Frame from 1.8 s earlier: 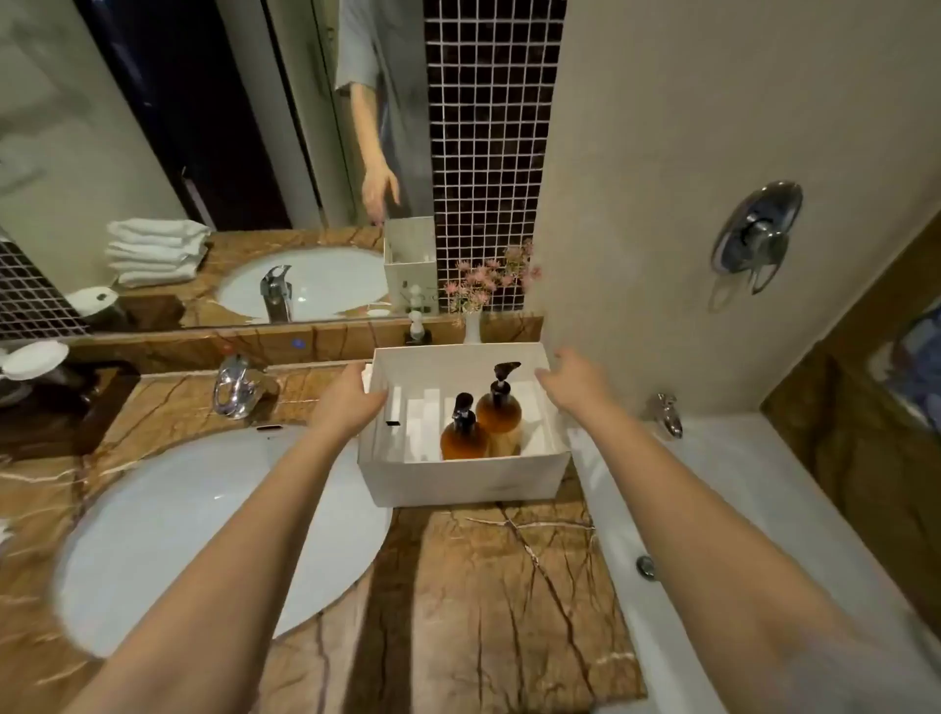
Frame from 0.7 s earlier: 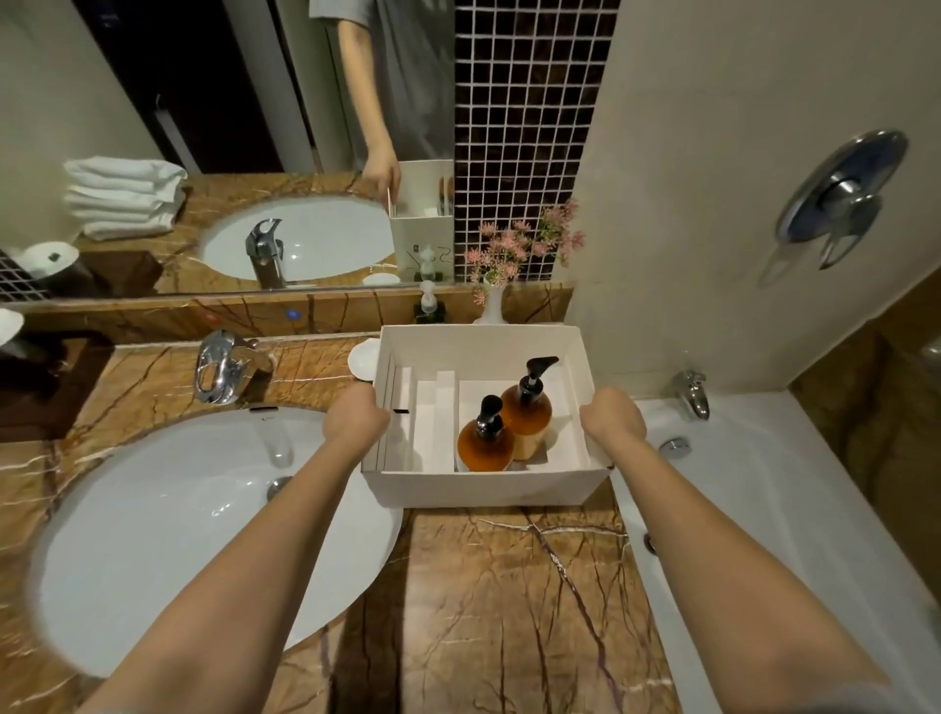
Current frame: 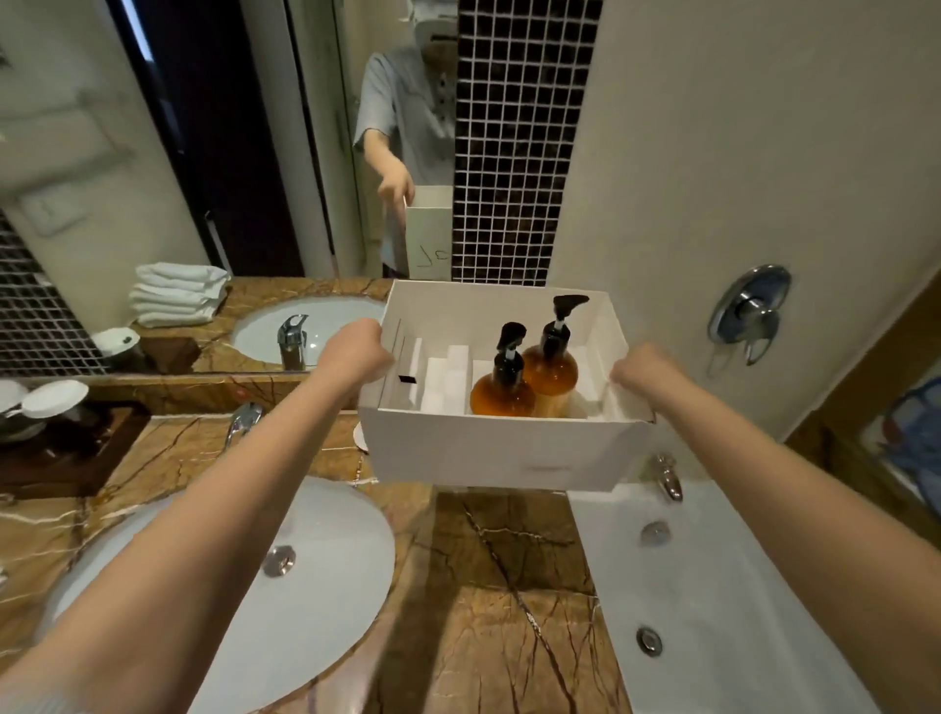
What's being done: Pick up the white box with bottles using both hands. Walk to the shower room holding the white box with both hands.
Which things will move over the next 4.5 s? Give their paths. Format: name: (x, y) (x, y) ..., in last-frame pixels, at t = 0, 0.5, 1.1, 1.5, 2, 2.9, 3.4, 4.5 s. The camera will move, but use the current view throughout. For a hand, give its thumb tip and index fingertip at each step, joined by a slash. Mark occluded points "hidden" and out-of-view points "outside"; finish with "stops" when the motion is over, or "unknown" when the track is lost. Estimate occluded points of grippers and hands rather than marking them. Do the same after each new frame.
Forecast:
white cardboard box: (503, 389) (560, 356) (719, 372) (911, 472) hidden hidden hidden hidden
brown pump bottle with yellow label: (548, 375) (627, 326) (812, 337) outside hidden hidden hidden hidden
brown pump bottle with black label: (501, 399) (568, 341) (745, 348) outside hidden hidden hidden hidden
left hand: (380, 356)/(381, 355) (397, 305)/(398, 286) (502, 279)/(497, 243) (658, 305)/(672, 256) outside unknown
right hand: (621, 371)/(623, 372) (720, 323)/(721, 323) outside/(940, 340) outside unknown

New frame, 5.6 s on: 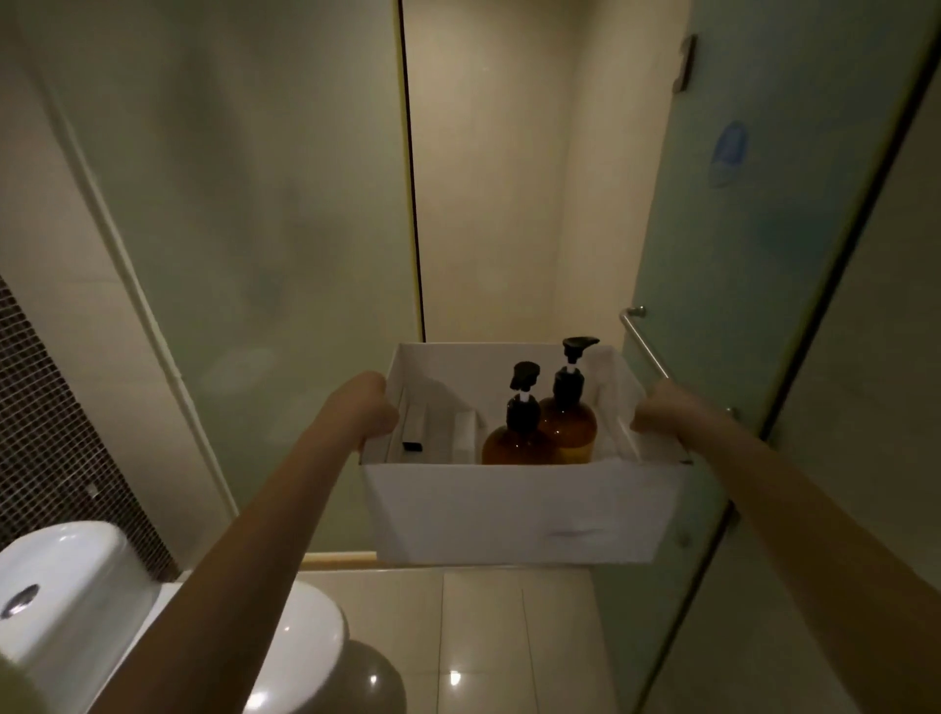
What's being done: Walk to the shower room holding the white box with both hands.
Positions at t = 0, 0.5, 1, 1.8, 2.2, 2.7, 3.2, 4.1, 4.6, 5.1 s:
white cardboard box: (522, 453) (510, 354) (524, 303) (519, 264) (507, 259) (491, 240) (475, 229) (403, 232) (365, 244) (347, 248)
brown pump bottle with yellow label: (566, 431) (541, 338) (550, 291) (540, 256) (526, 250) (506, 232) (486, 221) (411, 222) (369, 236) (346, 241)
brown pump bottle with black label: (519, 448) (508, 350) (525, 301) (520, 263) (508, 258) (491, 239) (475, 228) (403, 230) (366, 244) (349, 250)
left hand: (383, 418)/(384, 408) (420, 329)/(423, 327) (457, 285)/(458, 285) (470, 249)/(473, 249) (461, 246)/(463, 247) (448, 231)/(449, 230) (436, 223)/(436, 223) (371, 227)/(369, 226) (342, 241)/(334, 243) (336, 247)/(328, 248)
right hand: (639, 425)/(648, 425) (595, 340)/(599, 333) (587, 288)/(594, 290) (568, 254)/(573, 255) (551, 248)/(555, 249) (527, 229)/(530, 231) (504, 217)/(505, 219) (423, 218)/(421, 219) (376, 231)/(373, 234) (347, 234)/(341, 238)

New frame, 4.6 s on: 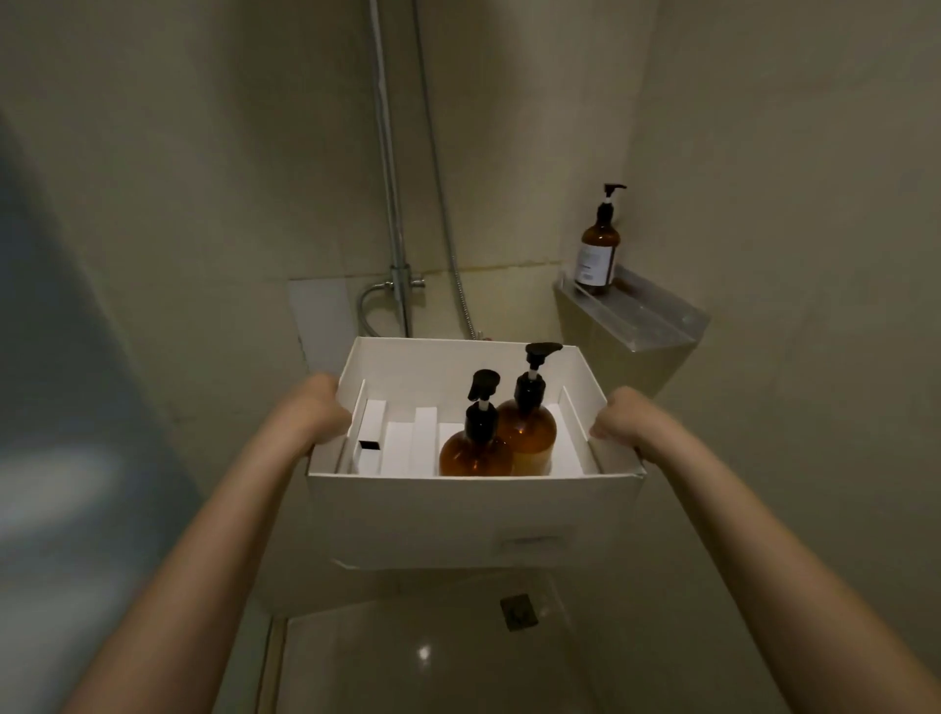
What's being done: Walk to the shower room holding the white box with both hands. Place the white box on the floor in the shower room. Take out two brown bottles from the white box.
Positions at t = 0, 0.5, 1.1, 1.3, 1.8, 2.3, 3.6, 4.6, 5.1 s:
white cardboard box: (472, 456) (455, 420) (462, 464) (458, 491) (449, 562) (444, 618) (438, 675) stops
brown pump bottle with yellow label: (526, 436) (490, 401) (492, 465) (488, 495) (477, 564) (467, 619) (457, 672) (453, 664) (438, 656)
brown pump bottle with black label: (476, 456) (453, 431) (464, 499) (462, 532) (454, 600) (450, 650) (442, 701) stops
left hand: (336, 420)/(344, 406) (321, 422)/(324, 408) (353, 485)/(351, 470) (362, 517)/(361, 500) (378, 584)/(372, 565) (388, 639)/(384, 622) (387, 693)/(380, 672) (452, 670)/(462, 652) (438, 660)/(443, 638)
right hand: (594, 433)/(601, 427) (543, 380)/(542, 376) (534, 444)/(536, 447) (537, 481)/(538, 484) (516, 550)/(521, 559) (500, 607)/(503, 616) (487, 662)/(489, 672) (444, 706)/(440, 683) (436, 713)/(432, 686)

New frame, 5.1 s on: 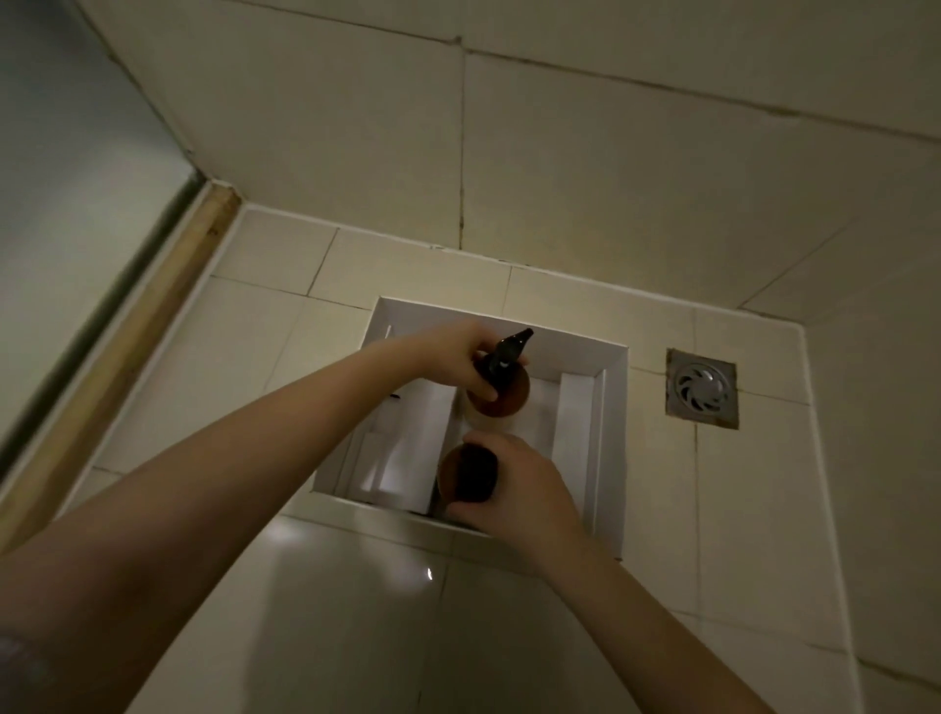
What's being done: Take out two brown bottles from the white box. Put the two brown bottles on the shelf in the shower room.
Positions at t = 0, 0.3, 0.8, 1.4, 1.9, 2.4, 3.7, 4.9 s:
brown pump bottle with yellow label: (497, 387) (490, 390) (493, 384) (423, 290) (388, 290) hidden hidden hidden
brown pump bottle with black label: (469, 476) (497, 472) (498, 473) (605, 358) (614, 306) hidden hidden hidden
left hand: (493, 396)/(522, 359) (487, 401)/(514, 355) (496, 423)/(490, 355) (436, 328)/(416, 237) (401, 329)/(380, 232) unknown
right hand: (444, 508)/(458, 444) (473, 505)/(484, 435) (481, 507)/(484, 431) (576, 413)/(607, 279) (577, 361)/(624, 222) unknown

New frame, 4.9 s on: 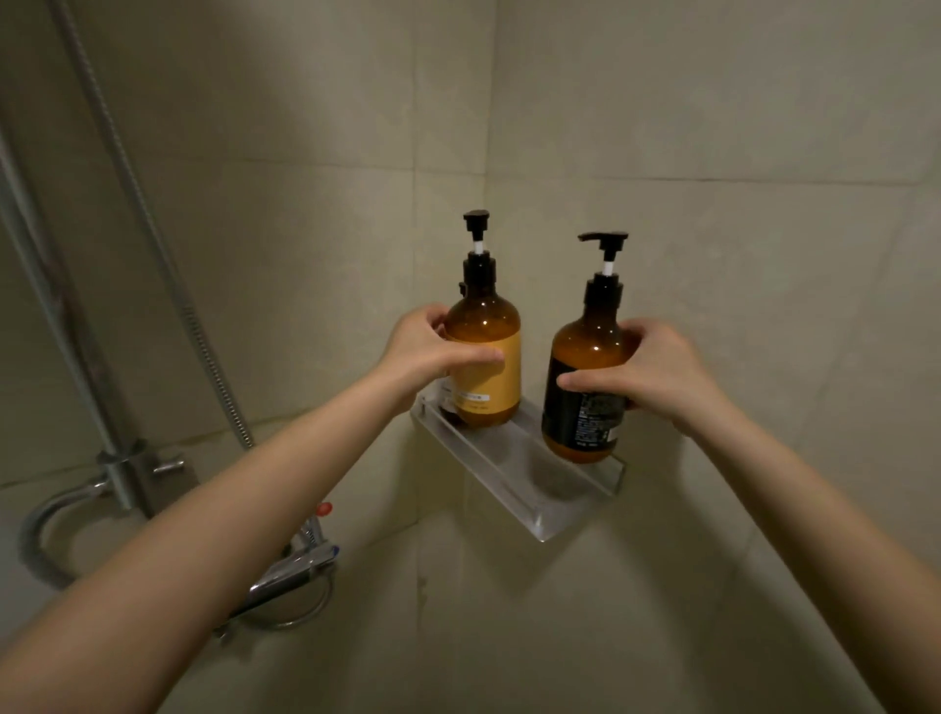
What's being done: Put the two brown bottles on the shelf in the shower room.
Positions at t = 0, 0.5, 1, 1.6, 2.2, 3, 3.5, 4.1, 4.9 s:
brown pump bottle with yellow label: (482, 358) (501, 385) (495, 398) (496, 406) (487, 404) (485, 404) (479, 402) (489, 402) (496, 405)
brown pump bottle with black label: (587, 389) (569, 435) (558, 437) (556, 435) (547, 438) (539, 436) (544, 437) (555, 442) (554, 443)
left hand: (505, 350)/(470, 313) (521, 386)/(484, 345) (512, 400)/(481, 357) (508, 413)/(493, 369) (501, 370)/(494, 340) (501, 383)/(503, 347) (492, 367)/(492, 344) (498, 379)/(500, 348) (509, 377)/(511, 350)
right hand: (552, 377)/(586, 340) (533, 424)/(574, 390) (526, 427)/(570, 394) (525, 435)/(570, 395) (568, 389)/(611, 384) (518, 394)/(575, 397) (526, 395)/(583, 386) (559, 408)/(575, 389) (549, 405)/(585, 390)

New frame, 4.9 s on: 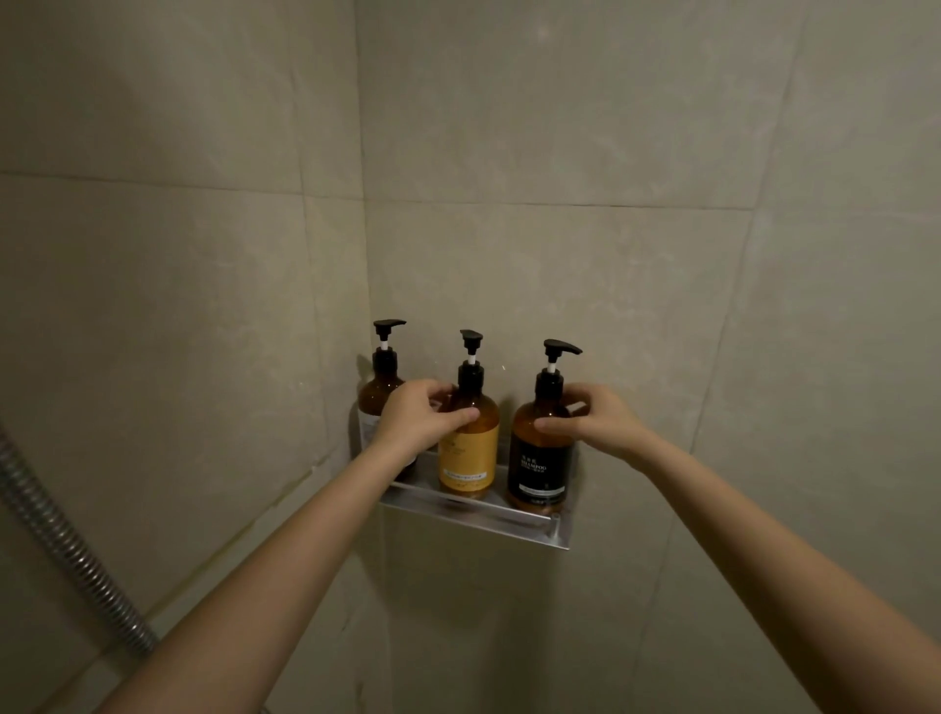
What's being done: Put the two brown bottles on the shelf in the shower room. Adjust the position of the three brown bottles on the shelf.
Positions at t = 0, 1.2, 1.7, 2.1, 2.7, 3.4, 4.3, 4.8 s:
brown pump bottle with white label: (382, 421) (392, 426) (409, 428) (406, 428) (410, 427) (402, 430) (406, 430) (414, 426)
left hand: (476, 408)/(450, 381) (417, 393)/(370, 349) (417, 406)/(394, 352) (415, 403)/(391, 372) (417, 404)/(397, 382) (407, 401)/(389, 370) (401, 413)/(395, 374) (452, 401)/(433, 356)

